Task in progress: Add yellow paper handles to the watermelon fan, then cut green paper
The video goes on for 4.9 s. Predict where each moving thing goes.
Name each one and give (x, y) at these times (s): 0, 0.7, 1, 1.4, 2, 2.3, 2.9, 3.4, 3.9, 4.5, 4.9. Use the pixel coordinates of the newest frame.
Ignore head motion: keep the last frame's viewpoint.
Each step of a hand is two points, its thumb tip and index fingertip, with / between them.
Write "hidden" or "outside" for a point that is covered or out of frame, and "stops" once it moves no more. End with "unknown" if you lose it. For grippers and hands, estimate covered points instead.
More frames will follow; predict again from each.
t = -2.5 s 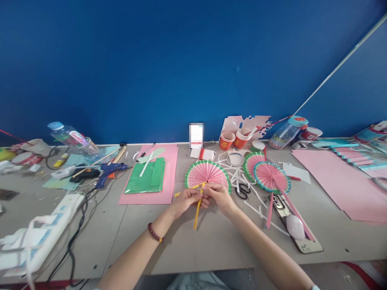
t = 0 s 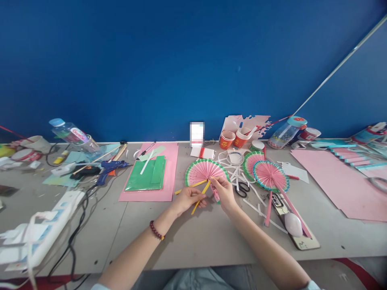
yellow paper handle strip: (201, 198) (205, 188) (205, 187) (204, 182) (210, 182) (210, 181) (206, 189) (208, 181) (208, 181) (210, 187) (206, 199)
left hand: (207, 195)/(206, 199) (207, 193)/(205, 193) (205, 193)/(205, 189) (200, 186)/(201, 183) (202, 186)/(203, 182) (203, 187)/(204, 191) (205, 190)/(207, 197) (202, 185)/(204, 188) (202, 186)/(202, 189) (200, 191)/(197, 193) (197, 192)/(193, 196)
right hand: (210, 178)/(211, 183) (216, 174)/(215, 179) (217, 173)/(217, 179) (220, 172)/(220, 178) (204, 182)/(204, 186) (209, 179)/(210, 187) (212, 176)/(212, 181) (224, 170)/(220, 170) (225, 169)/(221, 169) (236, 166)/(232, 163) (238, 165)/(235, 162)

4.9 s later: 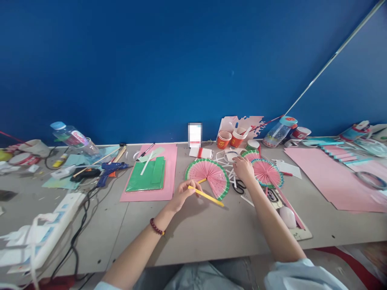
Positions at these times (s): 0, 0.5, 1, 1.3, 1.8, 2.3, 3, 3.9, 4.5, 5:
yellow paper handle strip: (206, 196) (188, 203) (183, 200) (182, 199) (183, 202) (183, 200) (184, 201) (183, 206) (185, 203) (187, 205)
white tape roll: (232, 158) (235, 162) (198, 170) (196, 173) (197, 173) (198, 174) (199, 175) (202, 181) (203, 183) (204, 179)
left hand: (197, 189)/(192, 193) (193, 185)/(189, 188) (193, 179)/(194, 182) (190, 179)/(196, 183) (194, 180)/(198, 184) (192, 180)/(195, 186) (193, 181)/(198, 185) (195, 179)/(197, 189) (197, 182)/(199, 181) (204, 189)/(201, 190)
right hand: (235, 164)/(232, 161) (230, 162)/(227, 162) (204, 181)/(200, 181) (206, 183)/(198, 184) (202, 185)/(198, 186) (200, 187)/(196, 186) (206, 179)/(207, 168) (214, 177)/(209, 169) (210, 177)/(208, 172) (204, 184)/(206, 172)

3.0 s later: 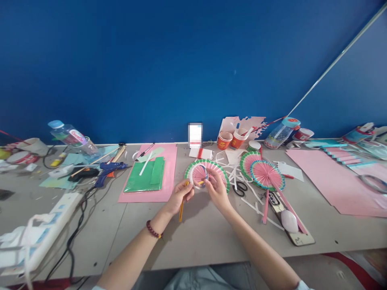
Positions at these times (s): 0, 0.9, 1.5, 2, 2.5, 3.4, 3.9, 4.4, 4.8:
yellow paper handle strip: (183, 204) (182, 209) (184, 206) (186, 207) (185, 206) (183, 205) (184, 213) (185, 211) (187, 208)
white tape roll: (199, 176) (202, 183) (203, 185) (203, 181) (205, 183) (200, 183) (209, 183) (209, 184) (206, 185)
left hand: (193, 183)/(198, 187) (194, 180)/(197, 190) (197, 183)/(199, 183) (203, 191)/(201, 192) (200, 188)/(200, 188) (191, 178)/(186, 190) (202, 188)/(197, 196) (204, 191)/(200, 199) (206, 194)/(203, 193)
right hand: (206, 181)/(207, 169) (214, 179)/(209, 170) (210, 178)/(208, 173) (204, 186)/(206, 174) (215, 178)/(212, 173) (211, 184)/(205, 191) (218, 173)/(211, 176) (215, 174)/(212, 180) (209, 177)/(207, 184)

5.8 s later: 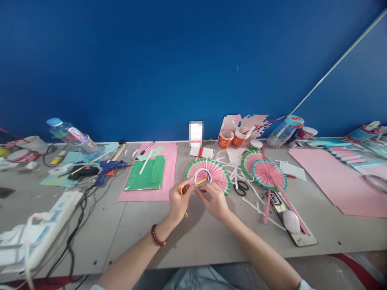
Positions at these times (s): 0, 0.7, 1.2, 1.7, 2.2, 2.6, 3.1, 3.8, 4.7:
yellow paper handle strip: (183, 201) (182, 195) (182, 194) (184, 191) (180, 192) (177, 191) (175, 189) (191, 208) (180, 195)
white tape roll: (202, 179) (204, 178) (204, 178) (204, 179) (203, 183) (201, 185) (211, 179) (220, 171) (208, 177)
left hand: (195, 184)/(194, 178) (195, 184)/(193, 182) (195, 184)/(192, 181) (198, 186)/(197, 187) (190, 179)/(189, 180) (186, 176)/(184, 177) (188, 182)/(182, 176) (199, 195)/(204, 190) (196, 187)/(199, 183)
right hand: (198, 190)/(198, 193) (200, 191)/(198, 192) (200, 190)/(198, 191) (204, 186)/(203, 175) (202, 187)/(201, 180) (206, 188)/(201, 181) (210, 182)/(206, 175) (218, 177)/(215, 170) (207, 187)/(199, 179)

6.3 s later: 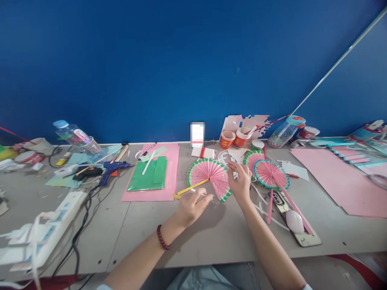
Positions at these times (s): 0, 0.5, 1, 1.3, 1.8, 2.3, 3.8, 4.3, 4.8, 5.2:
yellow paper handle strip: (179, 197) (178, 199) (178, 199) (177, 200) (191, 197) (191, 197) (192, 204) (205, 203) (198, 189) (199, 189)
piece of white tape: (198, 193) (200, 191) (202, 190) (201, 184) (206, 183) (207, 188) (204, 194) (205, 188) (198, 189) hidden
left hand: (207, 198)/(211, 196) (204, 196)/(211, 191) (204, 196)/(211, 190) (204, 197)/(213, 189) (202, 194)/(207, 186) (201, 195)/(207, 189) (194, 181)/(191, 186) (198, 182)/(195, 186) (197, 182)/(198, 186) (199, 182)/(199, 187)
right hand: (229, 168)/(227, 164) (234, 165)/(232, 162) (232, 167)/(230, 157) (228, 170)/(230, 158) (209, 184)/(205, 179) (203, 193)/(204, 191) (205, 193)/(204, 192) (206, 187)/(206, 189) (200, 189)/(200, 192) (202, 186)/(201, 190)

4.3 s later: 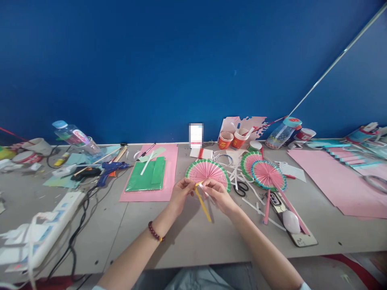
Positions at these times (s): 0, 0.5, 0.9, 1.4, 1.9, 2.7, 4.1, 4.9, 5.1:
yellow paper handle strip: (203, 204) (196, 189) (197, 190) (197, 190) (197, 190) (199, 188) (200, 187) stops
left hand: (196, 182)/(193, 187) (196, 182)/(196, 187) (197, 182)/(197, 187) (197, 184)/(198, 188) (197, 183)/(200, 189) (202, 188)/(202, 187) (198, 183)/(199, 183) stops

